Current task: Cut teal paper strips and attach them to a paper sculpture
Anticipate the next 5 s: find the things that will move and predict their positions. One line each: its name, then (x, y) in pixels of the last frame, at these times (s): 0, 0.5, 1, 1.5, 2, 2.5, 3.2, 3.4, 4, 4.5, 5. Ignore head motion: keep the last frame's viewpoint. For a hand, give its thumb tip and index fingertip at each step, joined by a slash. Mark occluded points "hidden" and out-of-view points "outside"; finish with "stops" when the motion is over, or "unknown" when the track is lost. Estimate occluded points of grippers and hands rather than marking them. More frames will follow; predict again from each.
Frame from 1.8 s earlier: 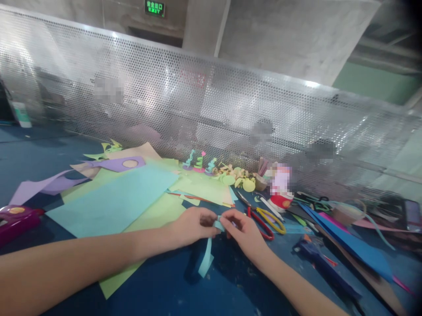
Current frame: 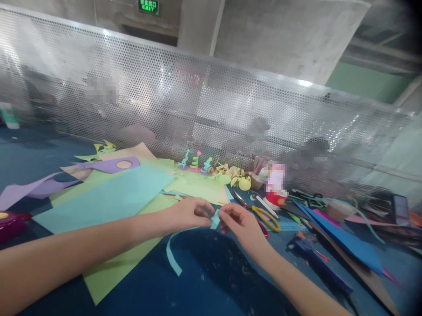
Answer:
teal paper strip: (173, 235) (174, 235) (178, 234) (178, 233) (179, 232) (186, 232) (173, 238) (173, 239) (180, 239) (174, 247) (172, 246)
left hand: (211, 224)/(215, 217) (209, 224)/(213, 229) (214, 223)/(213, 224) (208, 221)/(213, 227) (214, 218)/(211, 230) (216, 222)/(216, 214) (211, 220)/(215, 222) (214, 219)/(215, 222) (214, 219)/(216, 219) (219, 217)/(218, 215) (215, 218)/(215, 213)
right hand: (220, 212)/(220, 216) (220, 213)/(220, 216) (221, 213)/(221, 216) (220, 214)/(219, 218) (222, 212)/(221, 216) (216, 219)/(220, 219) (215, 221)/(222, 216) (216, 220)/(222, 216) (217, 219)/(223, 213) (218, 220)/(219, 208) (218, 216)/(217, 220)

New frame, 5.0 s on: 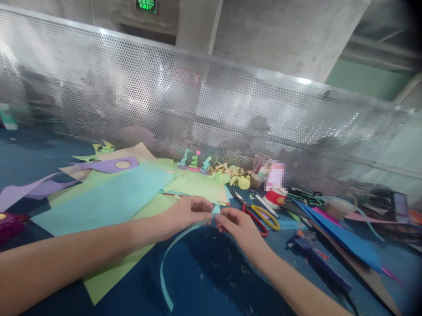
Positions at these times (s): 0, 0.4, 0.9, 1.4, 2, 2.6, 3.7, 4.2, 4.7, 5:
teal paper strip: (170, 246) (168, 249) (167, 252) (166, 252) (187, 260) (182, 258) (167, 254) (162, 254) (165, 254) (167, 255)
left hand: (213, 217)/(214, 213) (213, 216)/(215, 211) (215, 219)/(216, 217) (214, 216)/(214, 221) (213, 212)/(211, 225) (213, 217)/(210, 222) (214, 221)/(215, 220) (216, 222)/(215, 225) (215, 221)/(215, 220) (212, 222)/(213, 221)

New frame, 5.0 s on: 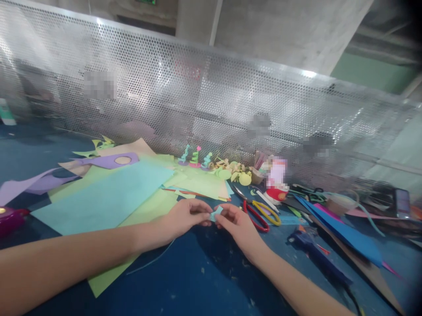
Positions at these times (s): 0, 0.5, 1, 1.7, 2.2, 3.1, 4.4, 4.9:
teal paper strip: (168, 248) (170, 247) (171, 247) (181, 248) (179, 249) (166, 249) stops

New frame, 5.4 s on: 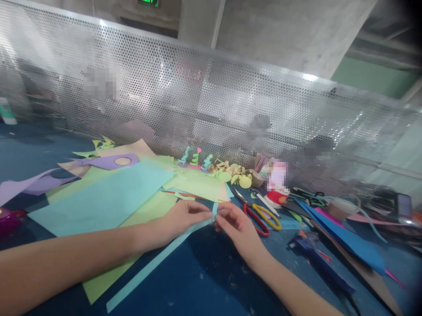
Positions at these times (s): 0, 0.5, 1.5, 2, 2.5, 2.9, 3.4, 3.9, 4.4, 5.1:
teal paper strip: (164, 255) (163, 256) (162, 255) (162, 251) (160, 244) (157, 232) (157, 236) (157, 236) (157, 237) (163, 247)
scissors with red and yellow handles: (255, 212) (255, 212) (255, 212) (251, 210) (259, 205) (234, 214) (231, 218) (232, 219) (245, 206) (260, 207)
left hand: (213, 216)/(213, 221) (213, 216)/(214, 222) (214, 218)/(215, 218) (212, 214)/(212, 214) (207, 201)/(207, 205) (203, 188)/(202, 195) (204, 194)/(206, 198) (206, 196)/(208, 199) (207, 196)/(207, 201) (216, 209)/(217, 208)
right hand: (217, 217)/(217, 210) (218, 215)/(216, 216) (215, 219)/(215, 214) (251, 212)/(259, 212) (257, 206)/(260, 212) (230, 227)/(234, 225) (222, 235)/(239, 231) (223, 234)/(239, 232) (240, 207)/(250, 214) (221, 212)/(218, 207)

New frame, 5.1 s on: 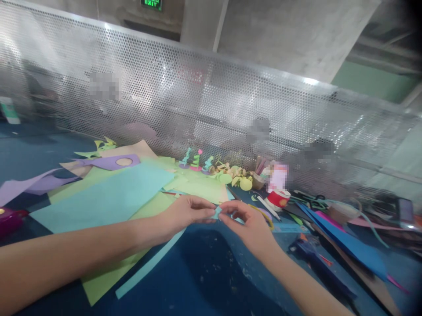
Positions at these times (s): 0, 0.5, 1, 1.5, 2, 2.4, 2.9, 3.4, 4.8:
teal paper strip: (165, 249) (164, 253) (164, 255) (164, 257) (166, 257) (169, 261) stops
right hand: (222, 215)/(220, 210) (226, 214)/(219, 211) (228, 214)/(219, 214) (222, 213)/(222, 219) (221, 214)/(221, 217) (221, 216)/(223, 219) (224, 218)/(223, 211) (228, 216)/(226, 213) (223, 210)/(224, 216)

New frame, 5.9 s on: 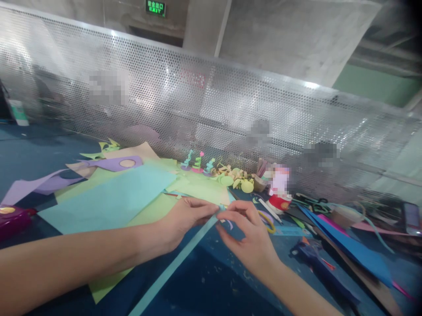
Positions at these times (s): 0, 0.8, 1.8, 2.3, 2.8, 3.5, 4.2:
teal paper strip: (175, 263) (198, 262) (231, 261) (262, 247) (187, 218) (216, 221) (219, 225)
left hand: (220, 208)/(221, 214) (223, 217)/(226, 218) (222, 218)/(224, 221) (220, 221)/(220, 223) stops
right hand: (223, 224)/(219, 220) (228, 217)/(229, 218) (224, 215)/(224, 216) (224, 213)/(233, 216) (223, 218)/(222, 218) (221, 220)/(219, 222) (224, 216)/(225, 209)

